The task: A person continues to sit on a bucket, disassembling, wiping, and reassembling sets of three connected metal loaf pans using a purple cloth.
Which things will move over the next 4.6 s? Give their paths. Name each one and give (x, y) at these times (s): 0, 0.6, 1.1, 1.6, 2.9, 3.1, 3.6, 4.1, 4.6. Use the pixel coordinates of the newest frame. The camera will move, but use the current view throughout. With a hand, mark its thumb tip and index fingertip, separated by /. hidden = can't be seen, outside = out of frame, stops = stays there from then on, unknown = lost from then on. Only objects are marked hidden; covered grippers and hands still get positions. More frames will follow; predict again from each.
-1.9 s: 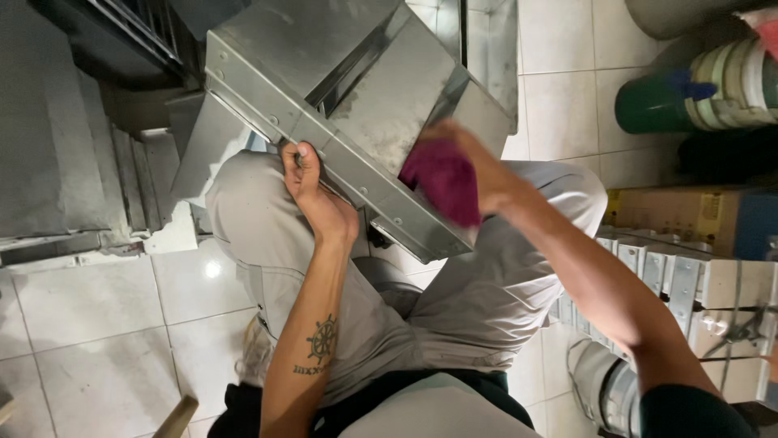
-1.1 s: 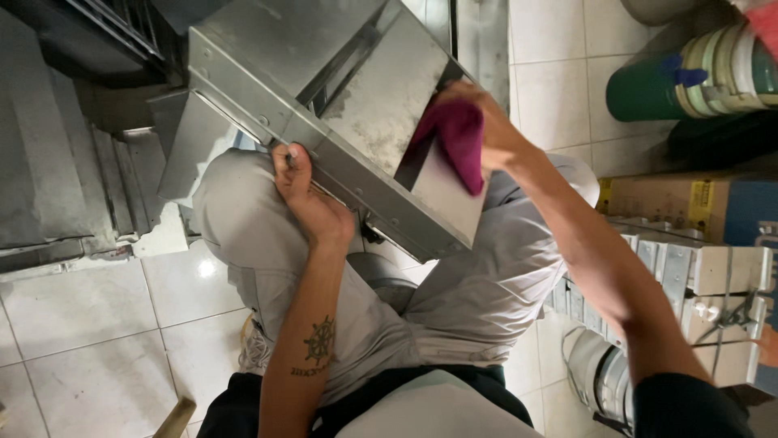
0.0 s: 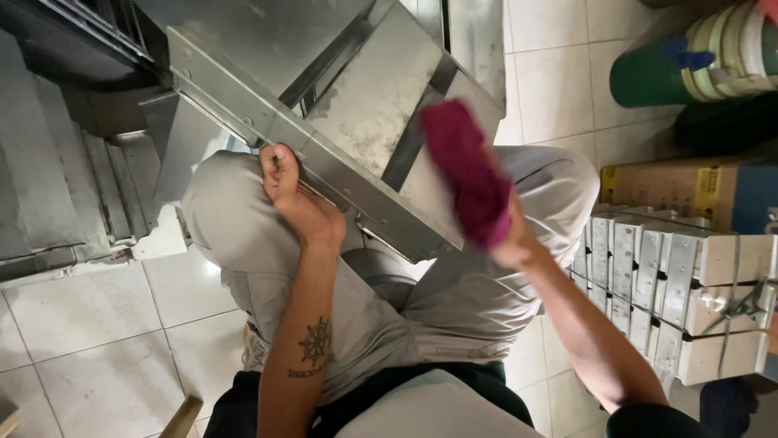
purple cloth: (467, 170) (443, 190) (351, 138) (327, 122) (389, 67) (394, 51) (314, 6) outside outside
set of three connected metal loaf pans: (338, 109) (336, 109) (341, 114) (332, 111) (334, 122) (336, 121) (337, 127) stops
left hand: (276, 162)/(286, 171) (270, 163)/(283, 174) (274, 162)/(284, 169) (280, 161)/(282, 184) (281, 161)/(287, 179) (284, 159)/(289, 177) (283, 165)/(288, 178) (282, 163)/(288, 181) (285, 164)/(289, 186)
right hand: (460, 236)/(444, 161) (483, 237)/(479, 211) (348, 173)/(321, 124) (323, 129)/(300, 111) (433, 47)/(415, 77) (408, 71)/(385, 79) (337, 24)/outside (296, 1)/outside outside

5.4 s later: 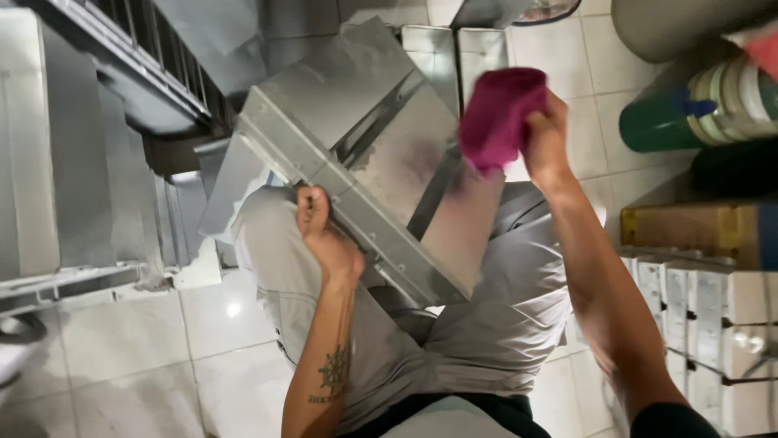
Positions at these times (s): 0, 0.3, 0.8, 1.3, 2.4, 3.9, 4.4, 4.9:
purple cloth: (500, 117) (562, 157) (667, 157) (625, 158) (558, 163) (565, 95) (271, 192) (135, 248)
set of three connected metal loaf pans: (377, 161) (416, 160) (501, 112) (460, 83) (449, 96) (444, 88) stops
set of three connected metal loaf pans: (43, 152) (43, 152) (43, 152) (43, 152) (43, 152) (43, 152) (43, 152) outside
left hand: (313, 199)/(321, 210) (436, 230)/(382, 220) (544, 227)/(575, 210) (465, 166)/(500, 152) (341, 122)/(351, 121) (331, 124)/(313, 100) (80, 251)/(58, 229) outside
right hand: (526, 131)/(521, 124) (592, 158)/(587, 142) (676, 156)/(651, 125) (661, 154)/(640, 134) (573, 79)/(526, 121) (575, 64)/(583, 45) (236, 209)/(216, 186) outside/(76, 237)

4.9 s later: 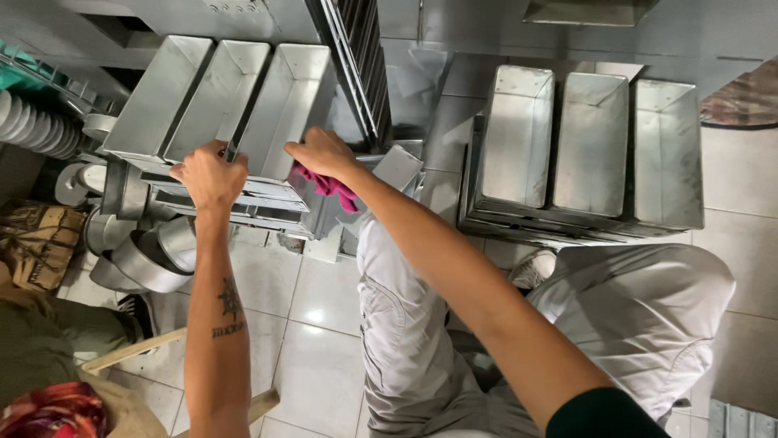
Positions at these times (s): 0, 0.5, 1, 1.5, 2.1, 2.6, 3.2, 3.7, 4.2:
purple cloth: (328, 186) (411, 213) (599, 322) (558, 352) (507, 338) (482, 324) (481, 284) (453, 266) (457, 270)
set of three connected metal loaf pans: (221, 107) (225, 84) (477, 206) (469, 280) (461, 282) (439, 272) (436, 266) (436, 243) (436, 243)
left hand: (246, 163)/(232, 152) (253, 194)/(228, 178) (419, 288)/(410, 272) (438, 327)/(436, 309) (443, 295)/(419, 290) (428, 286)/(428, 273) (415, 283)/(416, 276) (421, 261)/(422, 246) (423, 253)/(420, 240)
right hand: (269, 160)/(301, 170) (378, 163)/(376, 166) (619, 265)/(541, 190) (510, 323)/(498, 250) (471, 294)/(480, 265) (448, 280)/(461, 263) (472, 290)/(465, 251) (478, 274)/(473, 266) (487, 276)/(477, 266)

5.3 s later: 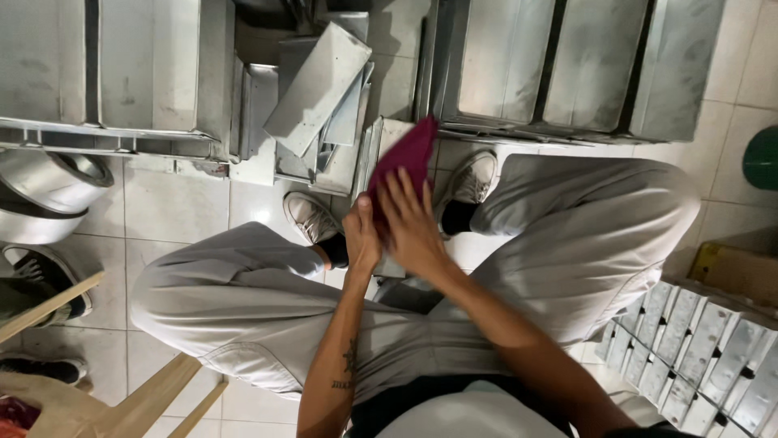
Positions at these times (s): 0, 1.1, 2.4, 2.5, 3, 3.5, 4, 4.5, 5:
purple cloth: (405, 163) (401, 163) (415, 240) (416, 235) (423, 213) (408, 231) (403, 243) (401, 247) (400, 241)
right hand: (382, 230)/(377, 193) (386, 202)/(379, 179) (410, 215)/(422, 228) (416, 207)/(405, 219) (411, 192)/(391, 201) (396, 243)/(412, 223) (390, 259)/(404, 243) (376, 286)/(393, 252) (377, 252)/(390, 227)

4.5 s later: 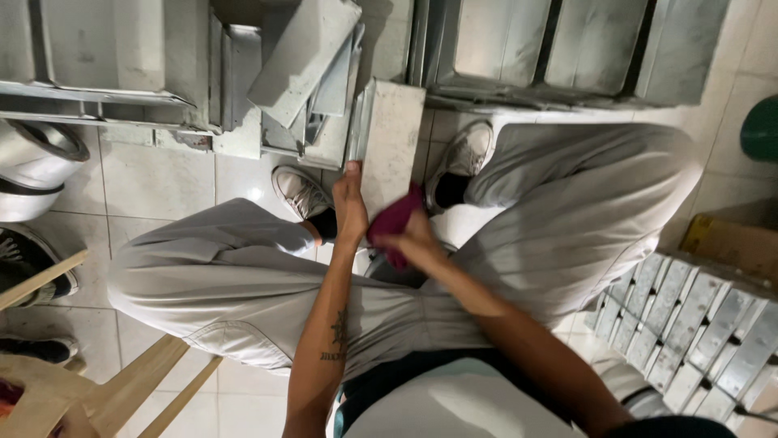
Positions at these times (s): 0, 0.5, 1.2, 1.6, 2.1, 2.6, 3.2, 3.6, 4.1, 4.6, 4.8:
purple cloth: (394, 220) (392, 213) (399, 153) (395, 179) (397, 193) (418, 205) (419, 181) (411, 188) (399, 141) (431, 133) (412, 161)
set of three connected metal loaf pans: (388, 158) (388, 160) (389, 164) (387, 161) (384, 158) (387, 165) (387, 166) (387, 160) (388, 164) (374, 167) (352, 163)
left hand: (352, 171)/(380, 181) (352, 164)/(382, 175) (354, 167)/(387, 179) (349, 176)/(369, 197) (352, 172)/(367, 199) (358, 170)/(368, 195) (355, 173)/(367, 200) (357, 171)/(369, 195) (355, 169)/(370, 195) (348, 172)/(358, 181) (327, 171)/(336, 179)
right hand: (368, 261)/(386, 225) (368, 225)/(382, 199) (370, 154)/(392, 136) (373, 174)/(384, 166) (375, 185)/(394, 183) (411, 161)/(389, 172) (419, 141)/(404, 144) (399, 203)/(409, 188) (396, 201)/(400, 170) (441, 137)/(459, 119) (427, 176)/(428, 155)

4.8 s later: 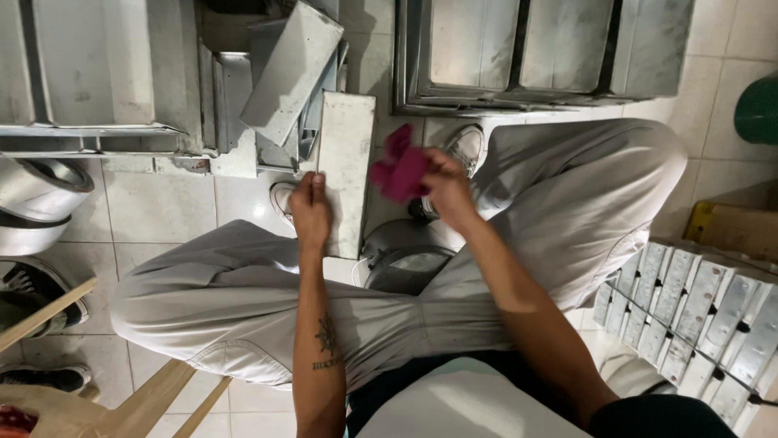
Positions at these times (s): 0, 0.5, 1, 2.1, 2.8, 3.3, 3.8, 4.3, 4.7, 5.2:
purple cloth: (400, 168) (357, 156) (368, 161) (395, 148) (360, 203) (368, 189) (374, 155) (367, 151) (367, 174) (390, 185)
set of three connected metal loaf pans: (343, 174) (335, 170) (337, 173) (334, 172) (334, 170) (334, 167) (334, 170) (334, 170) (328, 166) (326, 166)
left hand: (319, 184)/(328, 191) (306, 177)/(316, 192) (304, 180)/(315, 193) (296, 180)/(308, 194) (291, 177)/(304, 192) (294, 176)/(307, 191) (296, 178)/(308, 193) (295, 179)/(307, 198) (282, 177)/(295, 192) (281, 176)/(295, 190)
right hand: (415, 182)/(415, 161) (340, 169)/(366, 144) (381, 157)/(359, 167) (392, 154)/(382, 153) (353, 240)/(363, 224) (364, 221)/(367, 218) (367, 198)/(370, 193) (364, 167)/(365, 164) (377, 177)/(381, 177) (417, 160)/(402, 162)

